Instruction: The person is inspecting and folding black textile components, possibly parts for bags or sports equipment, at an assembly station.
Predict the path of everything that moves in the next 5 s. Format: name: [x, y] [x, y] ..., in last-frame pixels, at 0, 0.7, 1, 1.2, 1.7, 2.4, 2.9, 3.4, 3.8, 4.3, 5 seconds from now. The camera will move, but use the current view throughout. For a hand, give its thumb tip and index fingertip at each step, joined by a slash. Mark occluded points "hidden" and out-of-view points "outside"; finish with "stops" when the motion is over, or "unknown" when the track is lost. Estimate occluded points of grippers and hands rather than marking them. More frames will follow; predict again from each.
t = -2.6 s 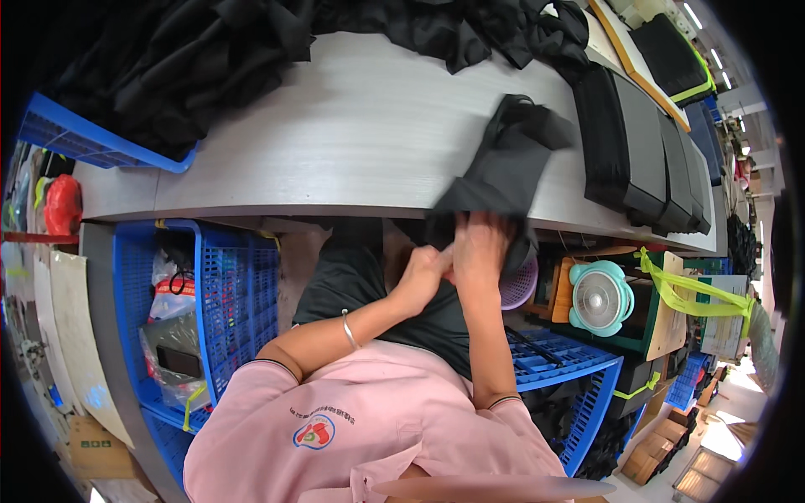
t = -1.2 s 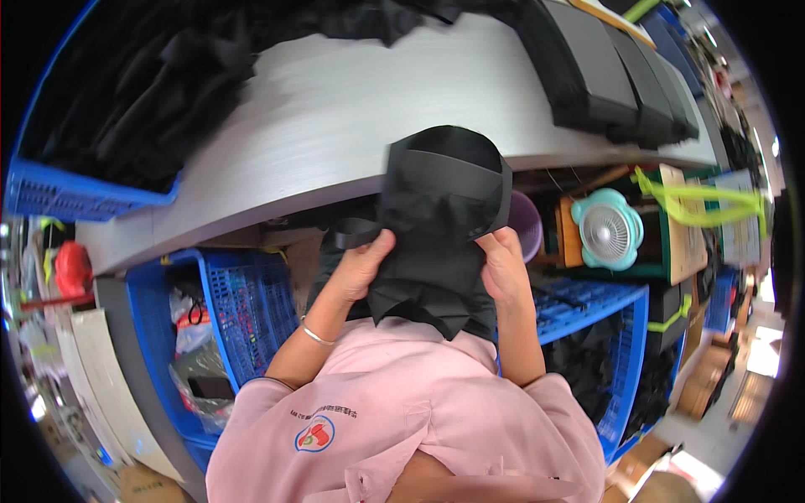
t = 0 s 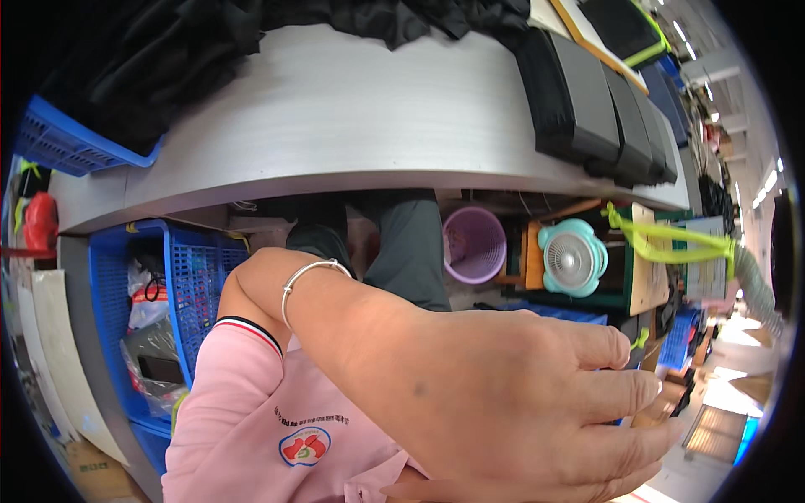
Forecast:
black fabric sleeve with loop: hidden [396, 23] [392, 69] [396, 104] [406, 124] [436, 181] [432, 223] [476, 169] [469, 175] [403, 131] [403, 190]
black fabric sleeve with loop: hidden hidden [360, 37] [360, 37] [360, 37] [345, 27] [341, 50] stops
left hand: [589, 460]/[633, 444] [350, 176]/[364, 162] [346, 104]/[346, 79] [382, 107]/[380, 89] [448, 205]/[446, 196] [355, 70]/[341, 51] [423, 146]/[423, 136] [458, 255]/[461, 219] [439, 234]/[450, 194] [382, 84]/[389, 93] [401, 151]/[393, 153]
right hand: [589, 331]/[595, 333] [382, 73]/[393, 55] [397, 154]/[397, 129] [411, 195]/[406, 169] [409, 152]/[404, 142] [415, 102]/[430, 98] [406, 99]/[407, 86] [471, 156]/[470, 143] [468, 163]/[466, 152] [377, 190]/[377, 168] [422, 194]/[410, 176]

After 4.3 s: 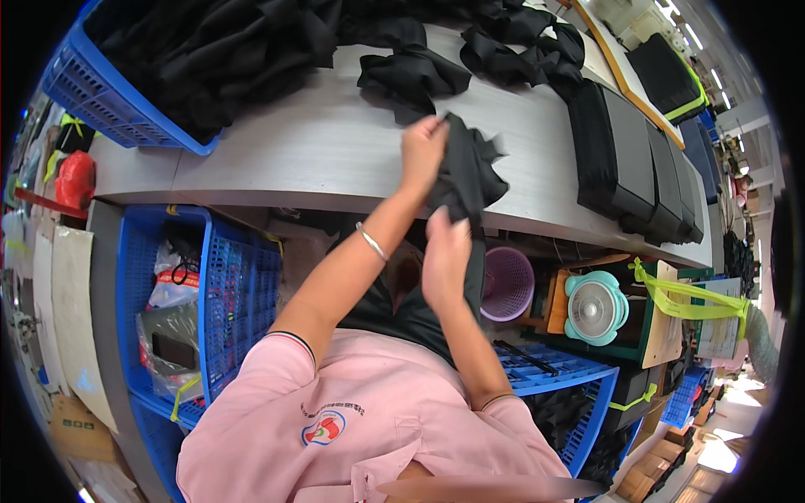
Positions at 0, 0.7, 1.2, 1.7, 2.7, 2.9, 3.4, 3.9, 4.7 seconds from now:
black fabric sleeve with loop: [463, 170] [457, 228] [476, 296] [459, 252] [403, 259] [394, 240] [423, 234] [420, 246] [477, 151]
left hand: [447, 121]/[453, 130] [463, 191]/[455, 192] [452, 261]/[472, 275] [456, 255]/[476, 251] [453, 220]/[456, 178] [440, 209]/[441, 171] [442, 254]/[458, 221] [428, 249]/[440, 223] [415, 168]/[413, 147]
right hand: [431, 223]/[433, 201] [471, 232]/[461, 213] [487, 216]/[466, 234] [392, 249]/[384, 239] [462, 245]/[470, 238] [470, 270]/[458, 248] [520, 226]/[542, 205] [471, 253]/[478, 240] [506, 211]/[509, 202]

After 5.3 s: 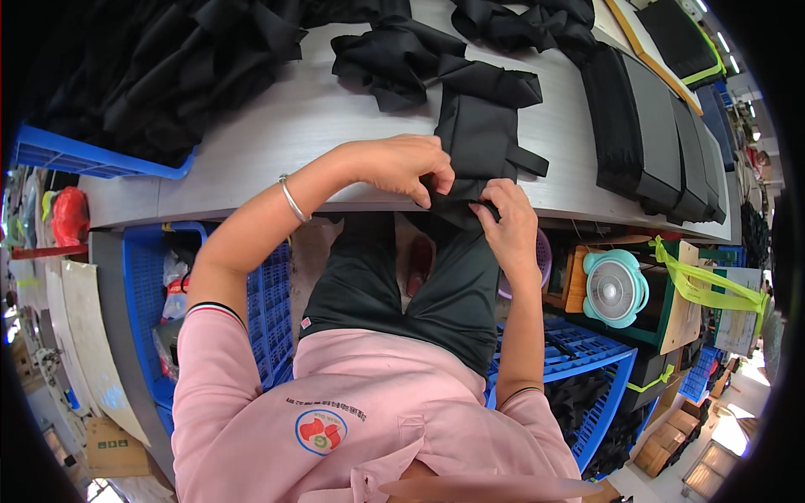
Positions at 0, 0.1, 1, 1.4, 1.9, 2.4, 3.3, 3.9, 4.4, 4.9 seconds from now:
black fabric sleeve with loop: [481, 141] [479, 142] [498, 122] [486, 120] [486, 104] [486, 104] [487, 105] [521, 155] [539, 177] [541, 185]
flat dark gray insert panel: [654, 122] [654, 122] [654, 122] [654, 122] [659, 115] [500, 213] [484, 243] hidden hidden hidden
left hand: [430, 202]/[436, 187] [432, 200]/[438, 184] [428, 149]/[437, 116] [486, 127]/[486, 118] [508, 154]/[508, 125] [473, 231]/[519, 225] [444, 158]/[451, 136] [504, 265]/[539, 258] [491, 265]/[502, 211] [481, 268]/[518, 238]
right hand: [475, 203]/[483, 199] [475, 203]/[483, 199] [543, 193]/[554, 178] [524, 198]/[542, 188] [653, 138]/[654, 143] [490, 289]/[488, 279] [494, 281]/[502, 253] [498, 219]/[505, 210] [545, 222]/[536, 199] [547, 235]/[535, 210]

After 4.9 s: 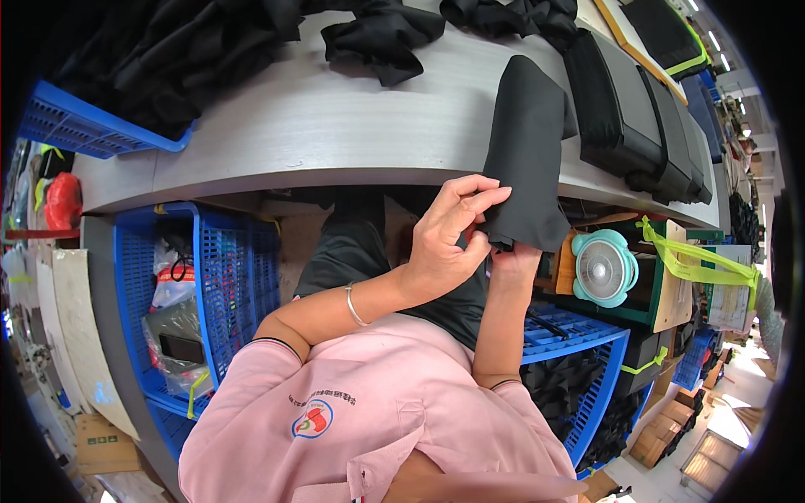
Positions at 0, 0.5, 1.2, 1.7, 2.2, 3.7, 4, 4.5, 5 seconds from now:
black fabric sleeve with loop: [526, 153] [528, 158] [495, 140] [507, 145] [490, 145] [443, 238] [542, 313] hidden hidden
left hand: [472, 228]/[506, 191] [465, 228]/[496, 187] [422, 195]/[431, 173] [462, 216]/[469, 232] [424, 201]/[419, 191] [424, 230]/[436, 210] [458, 337]/[486, 314] outside outside
right hand: [534, 200]/[521, 178] [532, 202]/[519, 178] [475, 195]/[478, 176] [456, 180]/[462, 171] [435, 196]/[443, 181] [470, 252]/[477, 248] [558, 334]/[567, 325] [557, 353]/[582, 358] [411, 96]/[415, 82]

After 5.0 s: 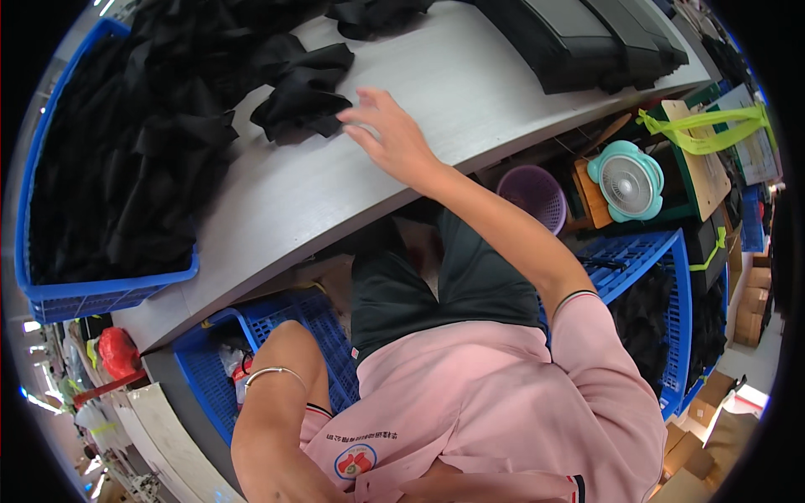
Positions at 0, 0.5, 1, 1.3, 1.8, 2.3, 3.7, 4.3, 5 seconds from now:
black fabric sleeve with loop: [302, 91] [364, 136] [385, 148] [457, 186] [489, 213] [503, 172] [429, 214] [501, 290] [393, 285]
left hand: outside [370, 171]/[363, 148] [441, 198]/[448, 181] [500, 277]/[508, 264] [433, 180]/[429, 177] [486, 241]/[448, 190] [413, 187]/[403, 188] [477, 271]/[499, 257] [406, 246]/[377, 202]
right hand: [356, 132]/[352, 117] [417, 162]/[407, 153] [412, 188]/[410, 169] [422, 138]/[421, 116] [429, 163]/[429, 124] [470, 156]/[464, 137] [462, 189]/[456, 167] [401, 252]/[415, 268] [463, 253]/[479, 222]

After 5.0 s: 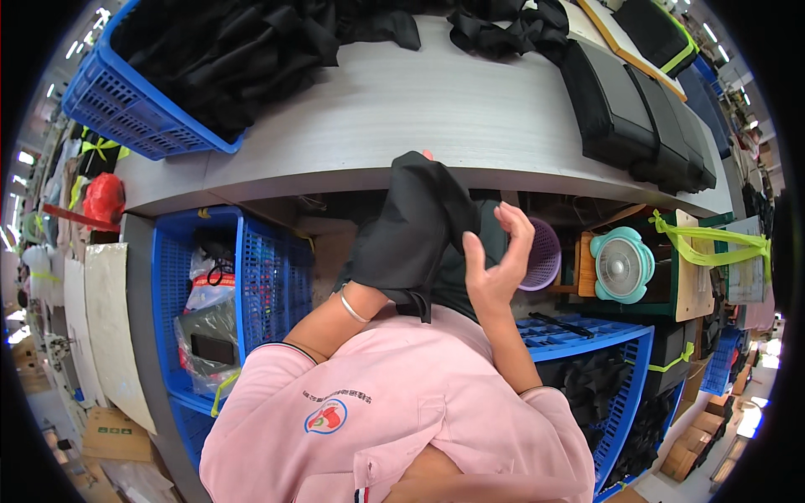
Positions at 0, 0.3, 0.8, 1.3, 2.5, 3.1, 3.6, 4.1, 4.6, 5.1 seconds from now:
black fabric sleeve with loop: [409, 233] [406, 240] [432, 236] [419, 197] [427, 193] [453, 119] [478, 105] [480, 112] [481, 108] [471, 92]
left hand: [441, 197]/[432, 157] [436, 216]/[426, 171] [440, 227]/[461, 197] [454, 211]/[461, 168] [455, 199]/[460, 176] [414, 132]/[433, 137] [434, 99]/[437, 95] [454, 128]/[463, 126] [454, 132]/[452, 124] [458, 135]/[450, 124]
right hand: [479, 228]/[501, 208] [462, 225]/[466, 229] [504, 147]/[488, 148] [486, 183]/[498, 151] [491, 181]/[490, 169] [534, 119]/[534, 123] [497, 151]/[500, 145] [473, 164]/[481, 162] [500, 159]/[506, 157] [489, 142]/[496, 136]

